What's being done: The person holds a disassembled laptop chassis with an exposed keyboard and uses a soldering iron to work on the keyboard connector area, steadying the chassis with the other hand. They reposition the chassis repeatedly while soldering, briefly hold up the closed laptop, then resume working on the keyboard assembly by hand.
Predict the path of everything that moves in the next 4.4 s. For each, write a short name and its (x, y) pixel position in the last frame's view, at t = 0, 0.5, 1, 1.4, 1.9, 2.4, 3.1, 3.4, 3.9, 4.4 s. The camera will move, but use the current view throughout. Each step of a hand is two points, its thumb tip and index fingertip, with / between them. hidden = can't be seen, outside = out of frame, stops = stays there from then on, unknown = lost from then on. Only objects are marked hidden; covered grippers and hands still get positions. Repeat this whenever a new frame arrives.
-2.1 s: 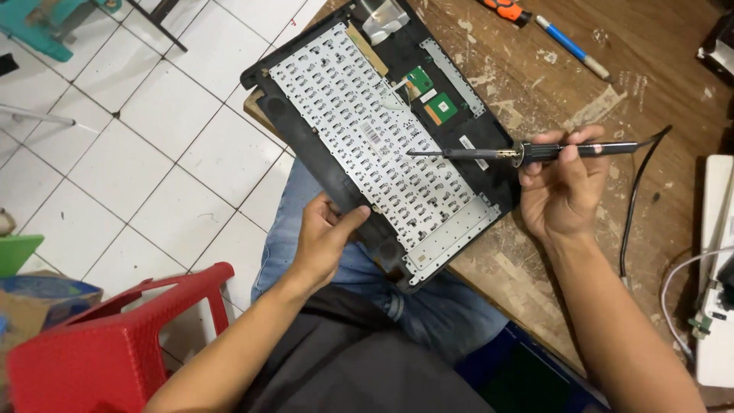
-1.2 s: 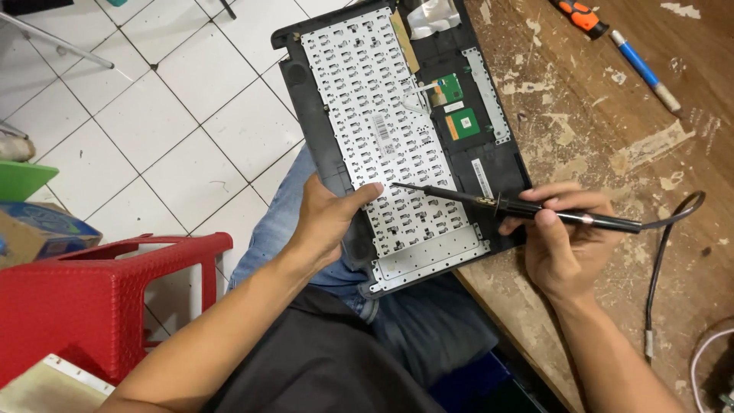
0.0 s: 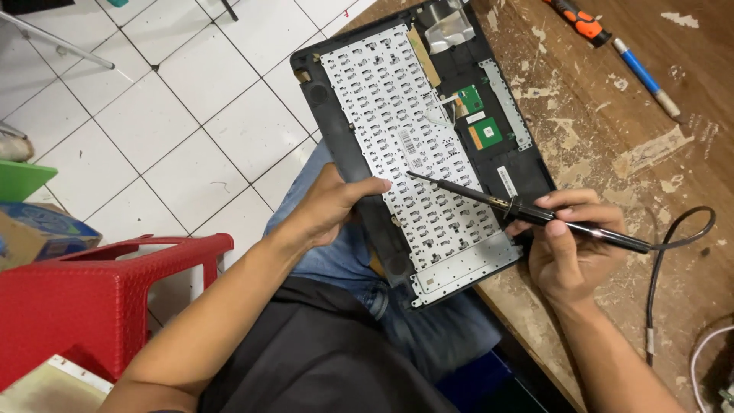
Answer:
black laptop chassis with exposed silver keyboard backplate: (423, 147) (431, 141) (430, 139) (434, 139) (438, 141) (437, 142) (423, 160) (426, 156) (436, 146) (445, 137)
black corded soldering iron: (525, 211) (528, 218) (527, 215) (534, 220) (710, 188) (672, 110) (653, 103) (655, 103) (685, 111) (554, 262)
left hand: (391, 183)/(388, 154) (397, 176)/(357, 175) (397, 176)/(350, 179) (401, 172)/(357, 182) (393, 180)/(384, 188) (390, 190)/(375, 194) (375, 206)/(343, 201) (380, 198)/(351, 189) (389, 189)/(375, 205) (402, 178)/(365, 195)
right hand: (550, 221)/(563, 217) (555, 226)/(563, 224) (552, 225)/(562, 225) (563, 229)/(575, 228) outside (710, 114)/(710, 121) (688, 106)/(686, 112) (688, 104)/(688, 111) (733, 114)/(730, 122) (595, 283)/(598, 283)

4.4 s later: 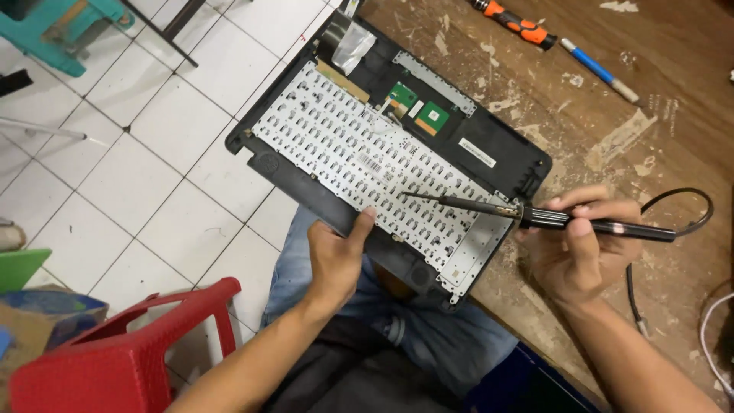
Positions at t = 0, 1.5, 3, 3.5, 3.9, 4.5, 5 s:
black corded soldering iron: (537, 217) (489, 212) (488, 223) (495, 222) (489, 222) (490, 224) (489, 234)
left hand: (372, 209)/(349, 241) (365, 204)/(323, 232) (368, 205)/(325, 246) stops
right hand: (578, 219)/(581, 216) (521, 204)/(525, 204) (510, 220)/(520, 220) (516, 220)/(528, 218) (511, 221)/(522, 220) (511, 223)/(524, 222) (509, 238)/(522, 233)

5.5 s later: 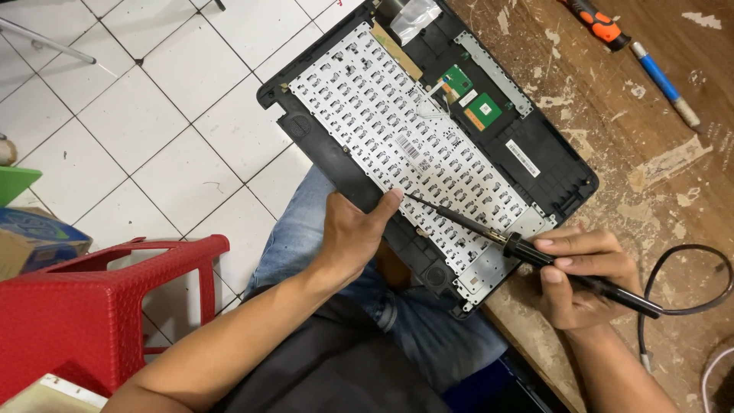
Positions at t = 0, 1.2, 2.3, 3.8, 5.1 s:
black corded soldering iron: (528, 251) (518, 211) (489, 206) (483, 216) (499, 214)
left hand: (403, 190)/(351, 226) (386, 197)/(334, 232) (369, 156)/(308, 184) (367, 154)/(308, 188) (364, 148)/(340, 169)
right hand: (551, 264)/(564, 261) (553, 221)/(564, 221) (514, 213)/(524, 214) (505, 223)/(518, 225) (529, 221)/(542, 223)

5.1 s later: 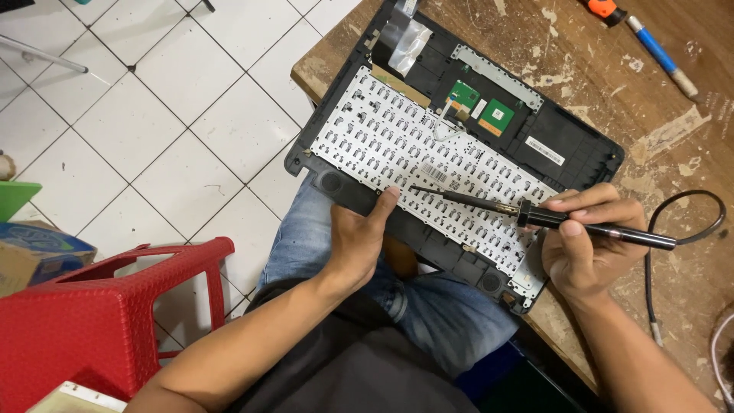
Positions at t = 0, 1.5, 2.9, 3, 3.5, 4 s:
black laptop chassis with exposed silver keyboard backplate: (452, 158) (451, 156) (441, 150) (443, 145) stops
black corded soldering iron: (539, 216) (542, 216) (490, 205) (489, 202) (498, 205) (485, 206)
left hand: (395, 186)/(379, 212) (357, 165)/(355, 173) (363, 133)/(373, 126) (366, 127)/(375, 112) (373, 123)/(377, 100) (372, 122)/(367, 101)
right hand: (570, 218)/(583, 216) (572, 220)/(588, 218) (521, 207)/(532, 210) (520, 205)/(532, 209) (528, 210)/(538, 214) (516, 212)/(525, 216)

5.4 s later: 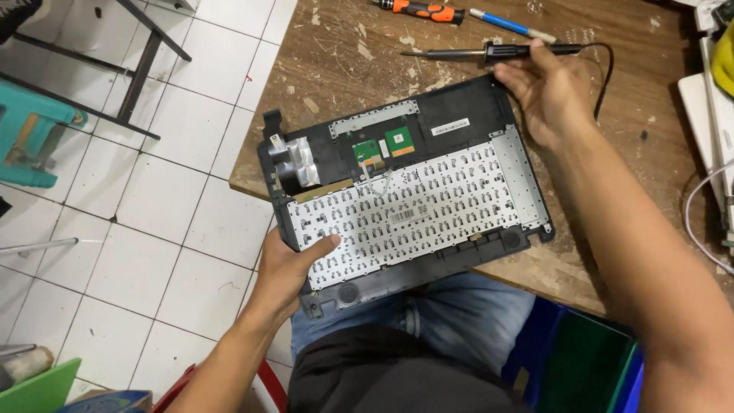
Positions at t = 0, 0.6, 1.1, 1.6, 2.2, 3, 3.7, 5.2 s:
black corded soldering iron: (495, 52) (483, 47) (483, 47) (483, 47) (483, 47) (483, 47) (494, 46) (460, 206)
left hand: (339, 237)/(331, 211) (332, 236)/(333, 218) (334, 234)/(334, 216) (332, 231)/(335, 216) (329, 219)/(331, 210) (330, 220)/(333, 209) (328, 223)/(331, 203) (331, 226)/(328, 203)
right hand: (535, 45)/(524, 53) (413, 191)/(425, 201) (353, 228)/(357, 231) (350, 227)/(351, 232) (348, 220)/(349, 222) (378, 191)/(385, 196) (529, 56)/(531, 39) (477, 201)/(479, 190)

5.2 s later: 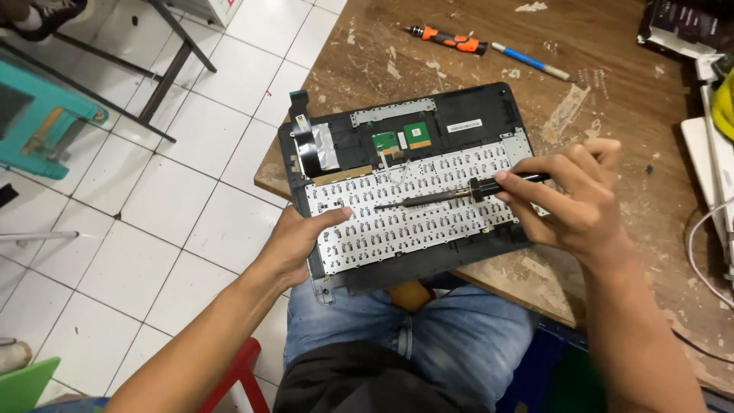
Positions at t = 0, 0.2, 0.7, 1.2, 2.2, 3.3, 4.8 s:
black corded soldering iron: (482, 188) (483, 184) (466, 193) (468, 188) (454, 192) (461, 200) (458, 194)
left hand: (352, 211)/(348, 193) (348, 209)/(346, 189) (350, 206)/(349, 188) (349, 207)/(349, 186) (351, 207)/(349, 187) (337, 209)/(347, 192) (340, 218)/(339, 226)
right hand: (497, 188)/(500, 176) (495, 185)/(498, 174) (479, 192)/(478, 183) (482, 187)/(484, 178) (471, 191)/(470, 180) (480, 199)/(479, 187) (475, 191)/(475, 185)

